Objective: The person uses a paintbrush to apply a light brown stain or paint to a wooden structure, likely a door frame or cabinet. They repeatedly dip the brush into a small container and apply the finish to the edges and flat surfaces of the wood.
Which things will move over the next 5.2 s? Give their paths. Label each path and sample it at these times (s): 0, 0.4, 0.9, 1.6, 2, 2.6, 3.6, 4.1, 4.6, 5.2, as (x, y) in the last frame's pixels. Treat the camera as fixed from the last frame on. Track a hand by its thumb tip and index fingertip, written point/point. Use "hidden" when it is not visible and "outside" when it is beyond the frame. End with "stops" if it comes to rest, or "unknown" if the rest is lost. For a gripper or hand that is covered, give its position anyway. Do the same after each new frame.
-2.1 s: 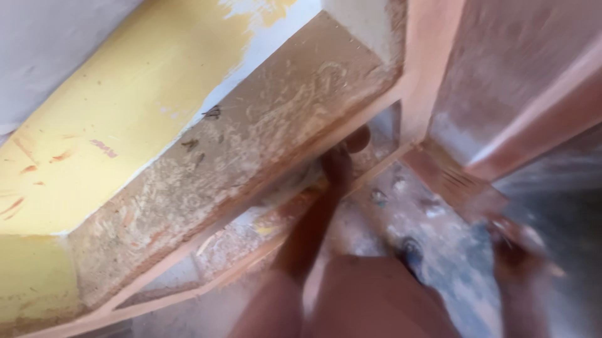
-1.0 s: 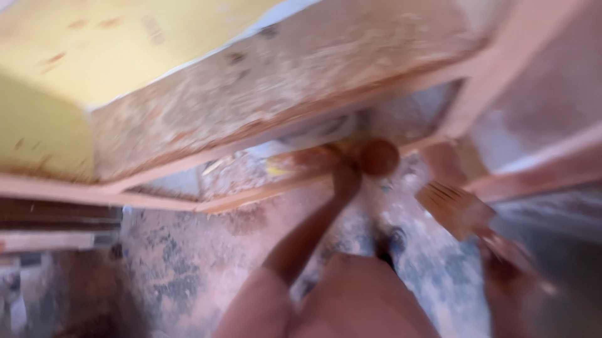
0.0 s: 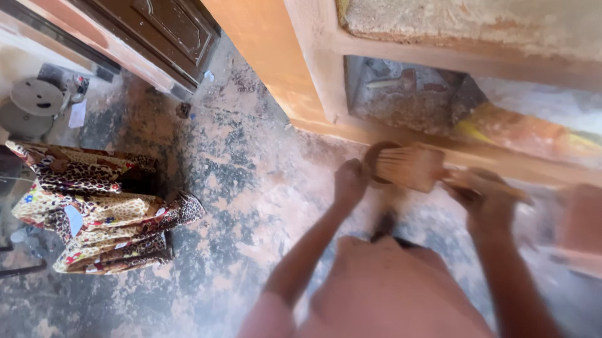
wide wooden-handled paintbrush: (436, 173) (450, 137) (441, 153) (420, 155) (342, 84) outside outside outside outside outside
small cup of brown stain: (381, 161) (374, 97) (374, 50) (311, 36) stops
left hand: (366, 166)/(361, 172) (357, 123)/(354, 131) (376, 76)/(375, 82) (323, 102)/(327, 106) (258, 51)/(262, 45) outside outside outside outside outside
right hand: (468, 177)/(462, 174) (487, 147)/(481, 145) (462, 174)/(462, 169) (427, 188)/(429, 176) (359, 116)/(358, 113) (208, 3)/outside outside outside outside outside

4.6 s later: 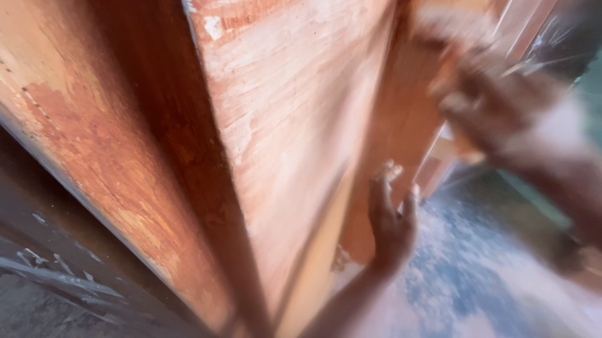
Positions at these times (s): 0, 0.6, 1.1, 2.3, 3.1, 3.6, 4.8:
wide wooden-handled paintbrush: (454, 42) outside outside (504, 213) (485, 213) (479, 215) (486, 220)
small cup of brown stain: (473, 228) (473, 228) (473, 228) (407, 234) (459, 224) (463, 223) (431, 228)
left hand: (411, 186)/(393, 167) (491, 241)/(481, 224) (509, 331)/(498, 330) (397, 239)/(385, 246) (449, 236)/(445, 239) (452, 232)/(447, 232) (424, 235)/(422, 240)
right hand: (454, 94)/(445, 89) outside outside (523, 211)/(520, 209) (486, 214)/(484, 209) (477, 216)/(474, 213) (507, 231)/(502, 229)

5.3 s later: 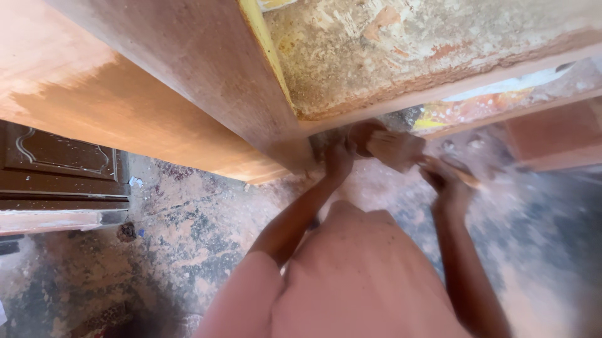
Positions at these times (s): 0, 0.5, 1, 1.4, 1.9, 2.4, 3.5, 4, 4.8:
wide wooden-handled paintbrush: (414, 156) (442, 168) (445, 172) (436, 176) (418, 202) (410, 178) outside outside outside
small cup of brown stain: (365, 137) (357, 133) (345, 122) (345, 122) (345, 122) (345, 122) hidden hidden hidden
left hand: (353, 141)/(348, 142) (342, 131)/(340, 138) (346, 152)/(338, 142) (347, 177)/(334, 158) (252, 201)/(239, 186) (174, 188)/(154, 167) outside outside outside
right hand: (437, 163)/(444, 158) (473, 181)/(469, 172) (481, 190)/(478, 184) (479, 202)/(470, 189) (449, 236)/(443, 221) (415, 216)/(413, 194) unknown

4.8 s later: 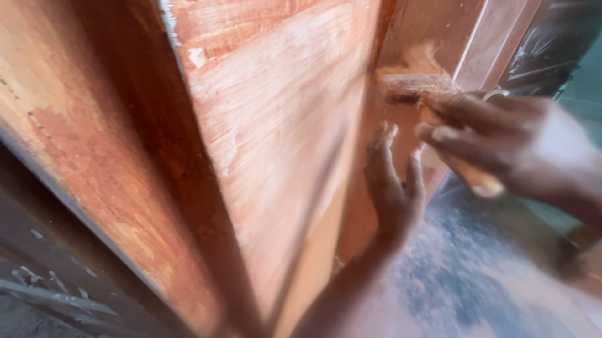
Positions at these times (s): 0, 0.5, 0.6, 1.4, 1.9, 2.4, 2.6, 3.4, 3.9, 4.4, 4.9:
wide wooden-handled paintbrush: (425, 99) (504, 34) (446, 43) (497, 66) (479, 107) (465, 141) (459, 160) (471, 177) (464, 144) (442, 101) (409, 181)
left hand: (415, 150)/(388, 125) (426, 169)/(406, 143) (422, 169)/(402, 144) (433, 163)/(414, 133) (434, 170)/(416, 142) (421, 181)/(409, 153) (414, 184)/(398, 155) (423, 191)/(405, 166) (424, 191)/(409, 164) (403, 197)/(395, 175) (397, 204)/(391, 182)
right hand: (465, 127)/(445, 112) (469, 76)/(443, 61) (463, 86)/(435, 74) (507, 103)/(480, 87) (506, 129)/(481, 110) (487, 183)/(463, 173) (475, 185)/(461, 179) (484, 206)/(476, 201) (465, 175)/(460, 175) (445, 126)/(447, 128) (416, 204)/(414, 203)

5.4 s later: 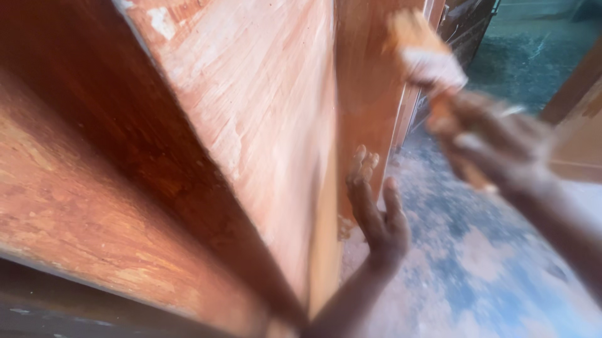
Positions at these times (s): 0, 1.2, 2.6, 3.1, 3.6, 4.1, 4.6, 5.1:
wide wooden-handled paintbrush: (437, 84) (399, 146) (384, 164) (424, 128) (406, 188) (413, 175) (438, 159) (405, 212)
left hand: (387, 180)/(374, 159) (387, 188)/(373, 165) (393, 203)/(381, 181) (399, 206)/(386, 182) (399, 209)/(387, 188) (399, 212)/(387, 191) (407, 215)/(393, 194) (402, 217)/(391, 196)
right hand: (440, 124)/(444, 129) (408, 169)/(401, 168) (392, 192)/(388, 190) (426, 168)/(427, 168) (418, 210)/(412, 212) (417, 208)/(410, 204) (441, 187)/(443, 185) (410, 239)/(406, 237)

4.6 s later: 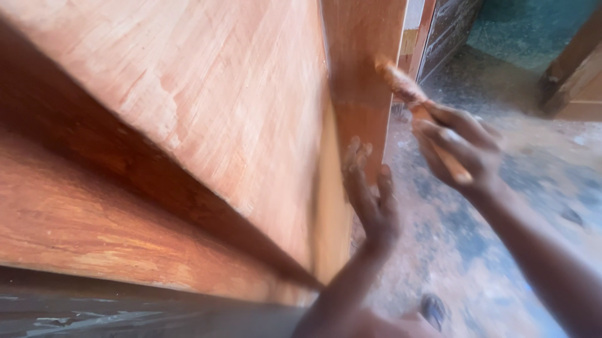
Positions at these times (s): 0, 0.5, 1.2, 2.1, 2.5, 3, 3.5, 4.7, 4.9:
wide wooden-handled paintbrush: (414, 103) (392, 162) (375, 158) (383, 174) (411, 155) (396, 175) (391, 181) (378, 150) (384, 153)
left hand: (382, 167)/(367, 147) (380, 170)/(368, 150) (377, 184)/(363, 164) (384, 189)/(372, 170) (383, 189)/(367, 170) (381, 192)/(367, 175) (381, 192)/(367, 175) (379, 201)/(366, 183) (379, 200)/(364, 182)
right hand: (419, 133)/(420, 130) (399, 188)/(394, 187) (384, 187)/(377, 183) (389, 191)/(385, 188) (410, 186)/(406, 184) (400, 194)/(396, 190) (391, 207)/(390, 202) (384, 168)/(384, 165) (387, 178)/(385, 175)

